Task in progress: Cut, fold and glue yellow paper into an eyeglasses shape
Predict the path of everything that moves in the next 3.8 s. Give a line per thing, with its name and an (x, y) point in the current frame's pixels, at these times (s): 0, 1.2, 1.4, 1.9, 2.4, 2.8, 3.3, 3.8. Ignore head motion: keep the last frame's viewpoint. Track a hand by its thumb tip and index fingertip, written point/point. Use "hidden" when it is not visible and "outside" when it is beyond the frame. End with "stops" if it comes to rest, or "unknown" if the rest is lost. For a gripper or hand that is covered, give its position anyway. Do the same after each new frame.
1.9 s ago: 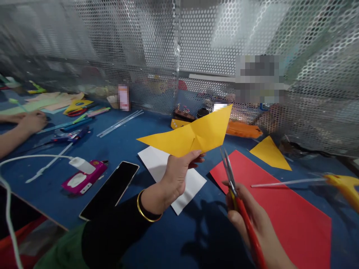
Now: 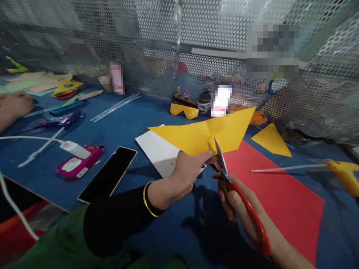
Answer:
large folded yellow paper: (208, 136) (211, 136) (211, 136) (211, 135) (211, 135) (213, 138) (214, 138) (218, 140)
right hand: (226, 190)/(215, 176) (223, 193)/(215, 181) (222, 194)/(215, 184) (220, 194)/(214, 180) (220, 196)/(215, 183) (222, 195)/(218, 186) (221, 195)/(216, 183) (220, 197)/(214, 182)

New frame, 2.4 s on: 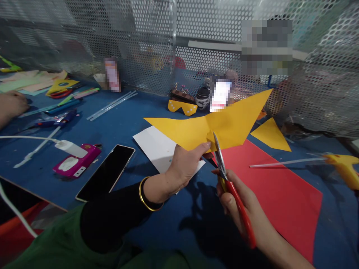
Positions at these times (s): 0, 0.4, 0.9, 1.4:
large folded yellow paper: (209, 130) (211, 133) (212, 133) (215, 136)

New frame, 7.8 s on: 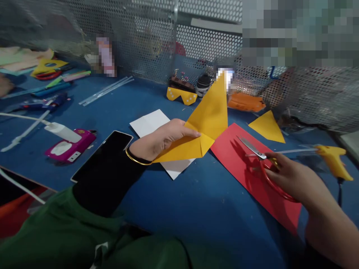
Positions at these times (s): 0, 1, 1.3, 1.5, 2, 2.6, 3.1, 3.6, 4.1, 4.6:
large folded yellow paper: (202, 129) (208, 141) (215, 158) (214, 163) (210, 163) (196, 190) (202, 198) stops
scissors with red and yellow handles: (268, 162) (248, 163) stops
left hand: (202, 136)/(202, 135) (211, 148)/(209, 149) (217, 168)/(215, 166) (216, 174)/(215, 168) (214, 176)/(215, 167) (195, 190)/(201, 187) (195, 199)/(198, 206) (202, 203)/(201, 199) (206, 196)/(202, 199) (206, 193)/(201, 198)

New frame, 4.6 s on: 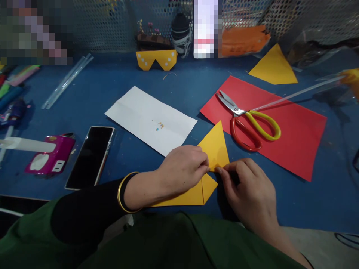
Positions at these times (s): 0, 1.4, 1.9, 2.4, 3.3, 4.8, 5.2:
large folded yellow paper: (206, 170) (209, 164) (210, 165) (209, 163) (204, 161) stops
left hand: (207, 165)/(203, 171) (212, 167)/(200, 167) (211, 166)/(200, 167) (208, 165)/(200, 168) (216, 197)/(210, 178) (218, 205)/(208, 173) (216, 203)/(210, 173)
right hand: (219, 168)/(225, 174) (227, 167)/(230, 172) (225, 191)/(216, 184) (219, 189)/(211, 172) (221, 189)/(217, 173) (223, 190)/(221, 176) (219, 193)/(218, 173)

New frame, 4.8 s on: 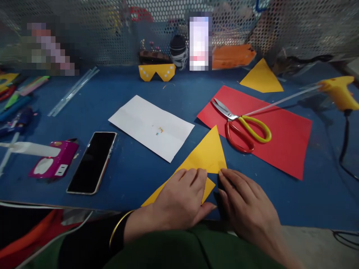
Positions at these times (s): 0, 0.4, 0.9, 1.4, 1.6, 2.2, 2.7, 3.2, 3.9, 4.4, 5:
large folded yellow paper: (201, 163) (201, 162) (201, 163) (201, 162) (202, 161) (199, 162) (193, 176) (213, 168) (204, 166) (203, 160) (204, 159)
left hand: (216, 205)/(205, 175) (214, 203)/(207, 174) (212, 199)/(208, 174) (207, 198)/(207, 177) (212, 200)/(207, 176) (211, 198)/(208, 176) (199, 202)/(212, 196) (200, 175)/(200, 173) (196, 178)/(195, 177) (199, 176)/(194, 174) (191, 168)/(188, 166)
right hand: (220, 190)/(218, 176) (216, 193)/(215, 173) (212, 190)/(211, 173) (209, 193)/(208, 173) (217, 189)/(214, 172) (219, 179)/(209, 170) (232, 193)/(223, 198) (218, 193)/(213, 186) (207, 171)/(204, 170) (208, 169)/(205, 170) (209, 168)/(204, 170)

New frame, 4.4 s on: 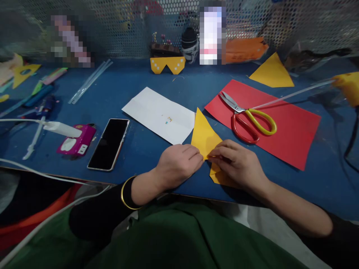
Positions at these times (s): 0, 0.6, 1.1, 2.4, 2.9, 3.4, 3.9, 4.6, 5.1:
left hand: (204, 159)/(199, 159) (197, 153)/(194, 152) (195, 152)/(190, 147) (192, 143)/(192, 147) (199, 151)/(194, 154) (199, 149)/(193, 153) (205, 160)/(204, 154) (208, 175)/(207, 155) (202, 171)/(200, 152)
right hand: (212, 156)/(210, 157) (213, 154)/(209, 157) (211, 153)/(211, 156) (212, 152)/(213, 157) (210, 152)/(213, 156) (210, 151)/(214, 155) (211, 150)/(214, 152) (217, 170)/(207, 157) (213, 173)/(207, 158)

